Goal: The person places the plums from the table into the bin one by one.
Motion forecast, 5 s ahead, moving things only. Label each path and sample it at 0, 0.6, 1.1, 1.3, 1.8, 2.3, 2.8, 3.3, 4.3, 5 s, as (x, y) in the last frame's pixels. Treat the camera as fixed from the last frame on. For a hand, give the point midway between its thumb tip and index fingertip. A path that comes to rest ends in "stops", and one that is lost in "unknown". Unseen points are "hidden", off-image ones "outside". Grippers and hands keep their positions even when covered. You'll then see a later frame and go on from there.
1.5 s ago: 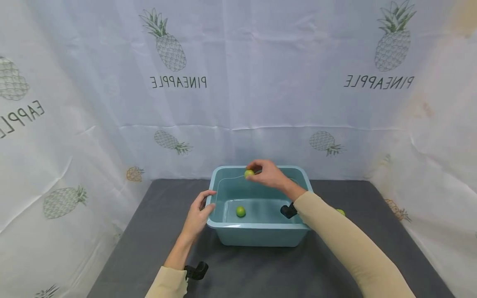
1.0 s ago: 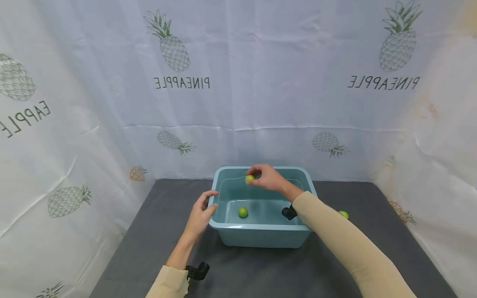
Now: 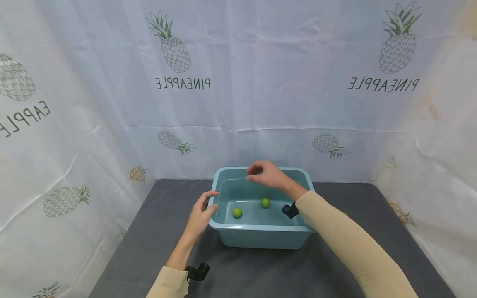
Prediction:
right hand: (247, 177) (260, 167) (279, 165) (287, 167) (312, 173) (329, 182) (332, 193) (328, 206) (328, 220) (325, 222)

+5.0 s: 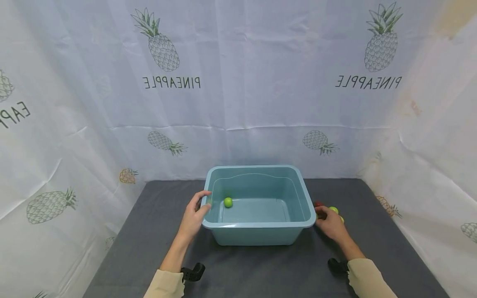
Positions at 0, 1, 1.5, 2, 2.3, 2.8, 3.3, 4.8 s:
green plum: hidden (318, 206) (319, 201) (319, 197) (319, 194) (318, 187) (312, 181) (279, 166)
right hand: (316, 217) (318, 205) (320, 201) (319, 196) (319, 192) (318, 186) (313, 180) (279, 166)

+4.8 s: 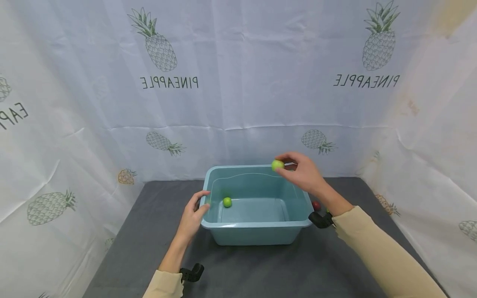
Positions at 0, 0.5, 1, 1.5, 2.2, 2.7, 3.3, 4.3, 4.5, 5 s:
green plum: (277, 166) (264, 163) (255, 162) (247, 167) (241, 172) (237, 179) (237, 186) (220, 220) stops
right hand: (277, 166) (263, 162) (253, 162) (245, 167) (239, 173) (235, 181) (234, 188) (238, 176) (240, 175) (251, 169)

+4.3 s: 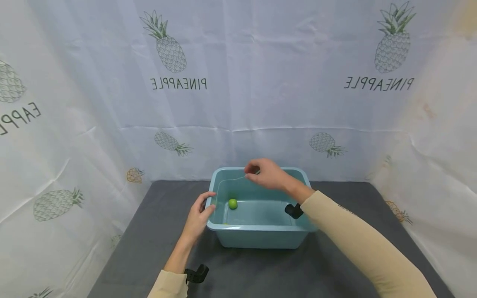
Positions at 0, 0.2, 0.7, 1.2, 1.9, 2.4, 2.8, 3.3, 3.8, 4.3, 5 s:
right hand: (245, 178) (247, 177) (258, 171) (275, 171) (309, 183) (326, 195) (338, 200) (344, 207) (349, 217) (351, 223) (350, 225)

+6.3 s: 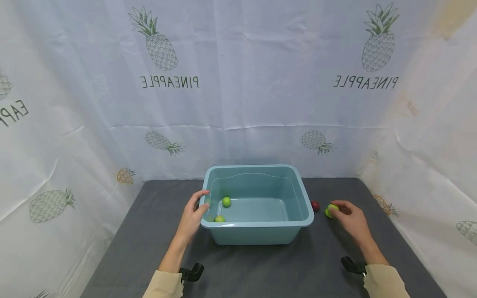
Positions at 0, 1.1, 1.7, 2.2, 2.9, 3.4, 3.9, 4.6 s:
green plum: (332, 210) (317, 193) (315, 182) (309, 169) (290, 156) (275, 157) (263, 159) (254, 166)
right hand: (334, 207) (318, 190) (316, 179) (310, 167) (290, 156) (276, 156) (263, 158) (253, 166)

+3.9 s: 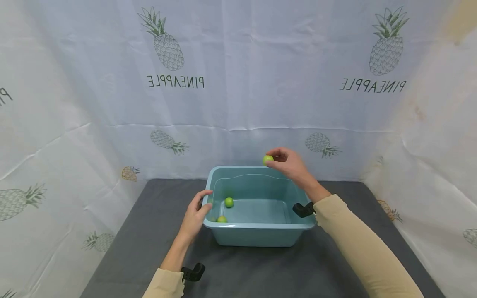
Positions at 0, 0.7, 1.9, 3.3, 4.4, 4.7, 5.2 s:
green plum: (268, 161) (258, 167) (247, 187) (246, 211) stops
right hand: (267, 160) (256, 168) (243, 190) (258, 170) (296, 174) (307, 176) (325, 184)

